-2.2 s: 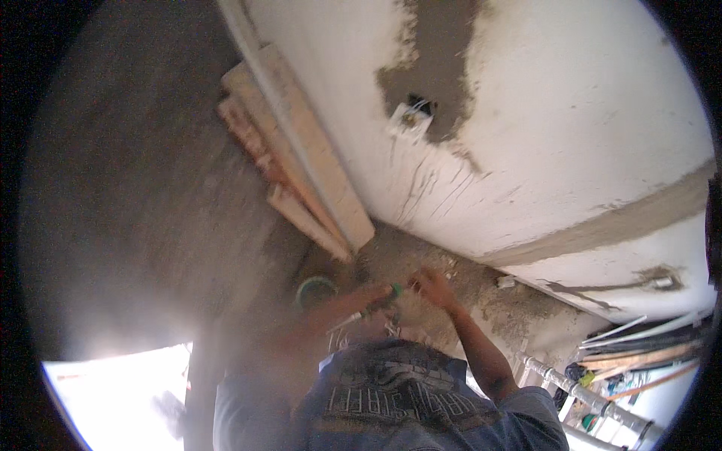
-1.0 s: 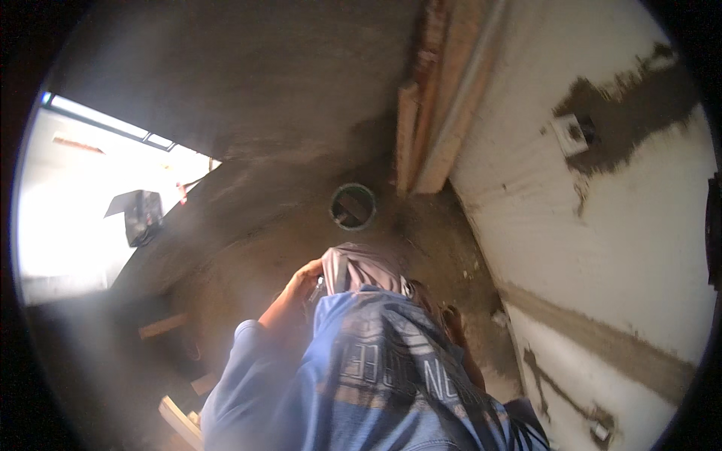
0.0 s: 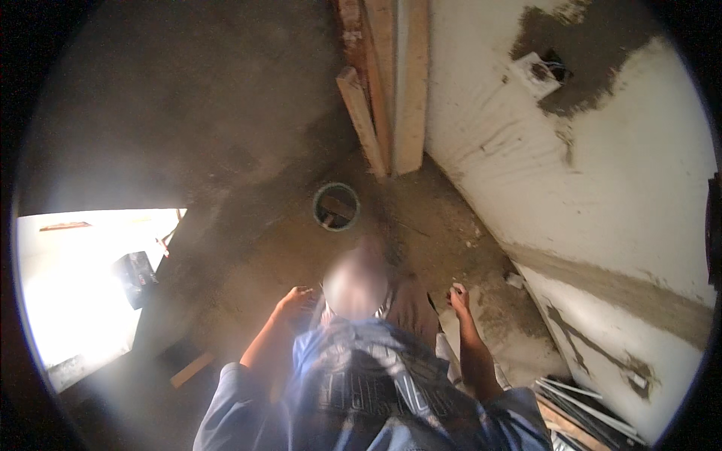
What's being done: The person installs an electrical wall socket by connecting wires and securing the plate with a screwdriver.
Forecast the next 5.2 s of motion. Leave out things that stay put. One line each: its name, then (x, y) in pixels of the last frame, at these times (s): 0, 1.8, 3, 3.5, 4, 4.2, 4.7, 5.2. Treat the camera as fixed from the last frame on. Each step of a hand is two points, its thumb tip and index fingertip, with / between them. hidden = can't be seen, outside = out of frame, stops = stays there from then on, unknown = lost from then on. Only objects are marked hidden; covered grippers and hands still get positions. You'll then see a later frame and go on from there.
green bucket: (335, 206) (280, 244) (258, 282) hidden hidden hidden hidden hidden
left hand: (312, 289)/(315, 292) (281, 250)/(282, 248) (299, 307)/(298, 299) (326, 220)/(329, 222) (518, 66)/(532, 96) (534, 67)/(549, 94) (538, 75)/(541, 97) (526, 66)/(541, 83)
right hand: (449, 288)/(451, 283) (359, 324)/(375, 312) (356, 316)/(367, 306) (407, 249)/(408, 253) (564, 120)/(564, 119) (563, 105)/(568, 102) (549, 103)/(561, 97) (540, 71)/(552, 82)

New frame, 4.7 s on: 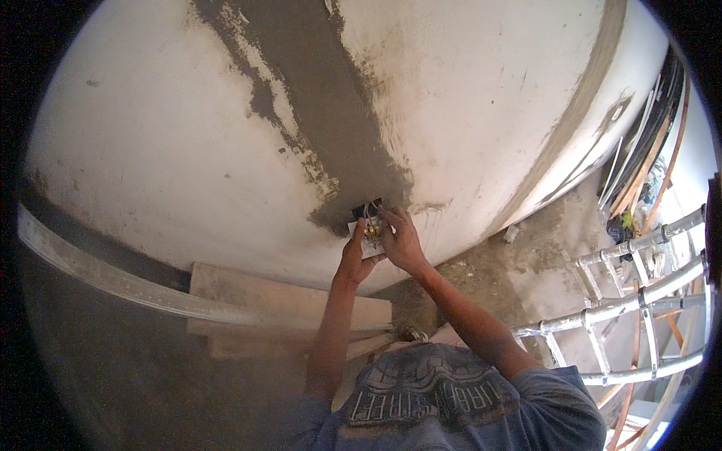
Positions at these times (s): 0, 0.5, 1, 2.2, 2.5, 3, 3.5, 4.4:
white wall socket: (369, 237) (364, 237) (373, 240) (370, 238) (378, 233) (384, 232) (379, 235) (377, 228)
left hand: (358, 221)/(376, 219) (347, 231)/(364, 218) (361, 240)/(368, 228) (362, 237)/(367, 230) (384, 234)/(380, 230) (391, 231)/(384, 226) (375, 225)/(376, 226) (386, 223)/(384, 225)
right hand: (388, 225)/(382, 208) (359, 230)/(368, 213) (368, 222)/(369, 223) (374, 210)/(365, 215) (375, 213)/(363, 218) (404, 206)/(393, 210) (386, 225)/(378, 214) (415, 220)/(373, 207)

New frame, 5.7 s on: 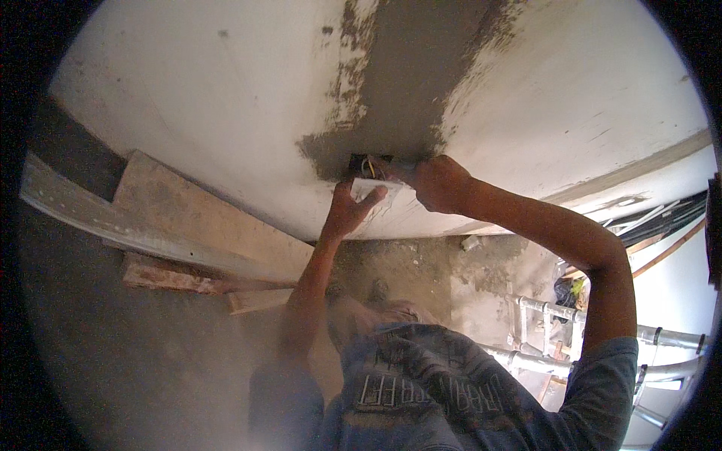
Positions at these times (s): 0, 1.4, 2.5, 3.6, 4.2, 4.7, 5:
white wall socket: (376, 193) (373, 179) (386, 161) (400, 157) (405, 159) (390, 174) (383, 199)
left hand: (383, 191)/(376, 183) (384, 179)/(380, 180) (377, 176)/(367, 175) (364, 191)/(362, 177) (360, 170)/(364, 174) (354, 181)/(348, 178) (362, 183)/(356, 177)
right hand: (428, 188)/(386, 169) (420, 186)/(366, 156) (389, 185)/(388, 178) (418, 170)/(441, 160) (421, 160)/(449, 153) (396, 175)/(398, 173) (402, 172)/(402, 171)

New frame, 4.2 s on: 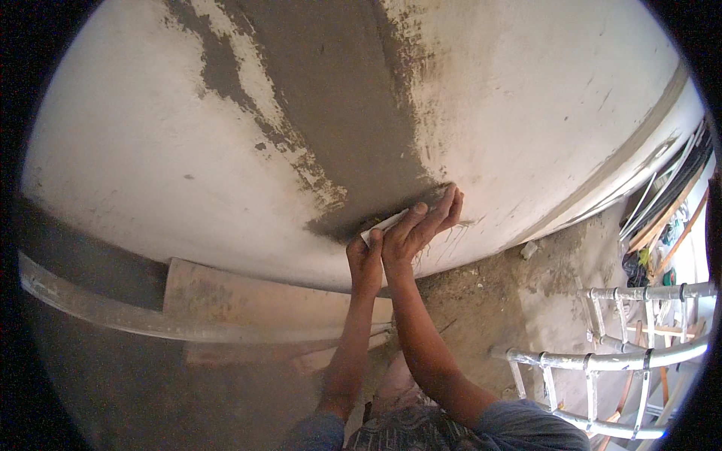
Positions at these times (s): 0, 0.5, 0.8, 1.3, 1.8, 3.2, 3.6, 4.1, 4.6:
white wall socket: (384, 228) (379, 243) (377, 269) (367, 312) (387, 253) (390, 310) stops
left hand: (374, 229)/(383, 229) (371, 241)/(367, 239) (379, 241)/(374, 236) (375, 239)/(366, 229) (376, 248)/(370, 244) (382, 441)/(378, 438) outside outside outside
right hand: (423, 206)/(452, 187) (409, 225)/(411, 221) (415, 219)/(416, 218) (414, 216)/(417, 210) (426, 225)/(421, 218) (438, 396)/(436, 392) (444, 363)/(445, 361) (394, 429)/(387, 422) outside

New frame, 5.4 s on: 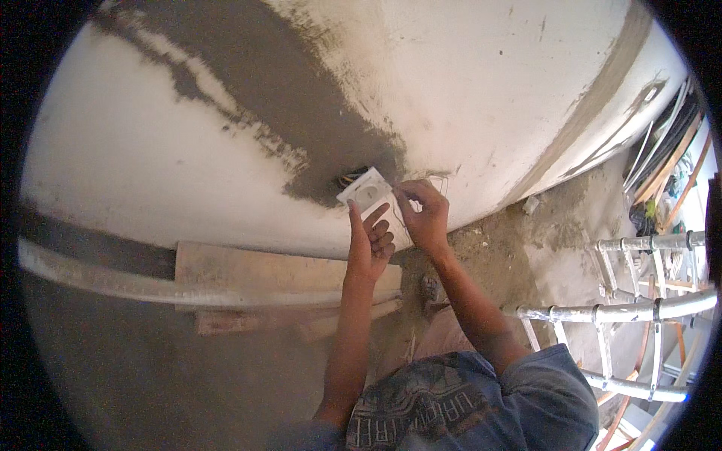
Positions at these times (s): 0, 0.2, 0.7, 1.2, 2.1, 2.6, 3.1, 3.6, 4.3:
white wall socket: (365, 193) (367, 180) (352, 183) (356, 185) stops
small metal screw: (391, 189) (385, 188) (373, 194) (372, 196) (369, 198) (371, 194) hidden hidden hidden
left hand: (349, 205)/(388, 210) (340, 190)/(384, 196) (335, 195)/(364, 203) (331, 199)/(367, 207) (332, 195)/(372, 205) (333, 195)/(372, 205) (336, 197)/(365, 199) (341, 198)/(365, 205) (344, 190)/(368, 208)
right hand: (401, 196)/(400, 187) (396, 199)/(394, 190) (381, 201)/(385, 199) (381, 207)/(387, 206) (371, 209)/(376, 208) (371, 207)/(374, 201) (378, 204)/(378, 196) stops

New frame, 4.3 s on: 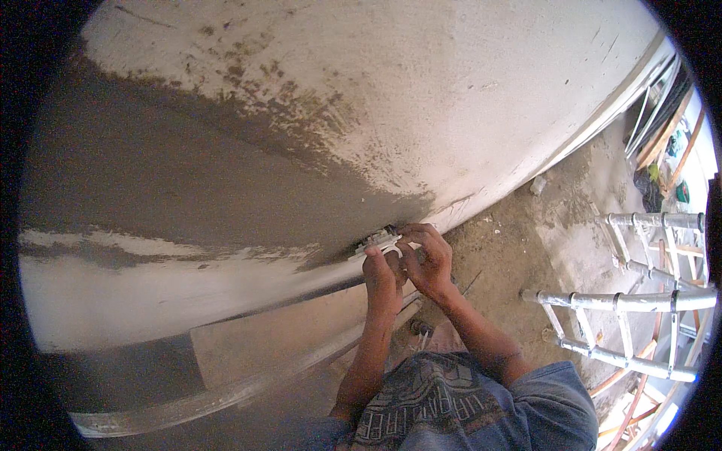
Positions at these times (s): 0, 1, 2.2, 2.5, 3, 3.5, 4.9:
left hand: (362, 243)/(391, 254) (372, 240)/(393, 249) (371, 233)/(392, 246) (369, 234)/(392, 240) (372, 237)/(397, 236) (375, 281)/(373, 260) (371, 260)/(380, 254)
right hand: (403, 246)/(404, 239) (401, 240)/(403, 243) (401, 234)/(405, 240) (401, 234)/(401, 235) (416, 252)/(414, 249) (404, 293)/(399, 277) (406, 267)/(406, 263)

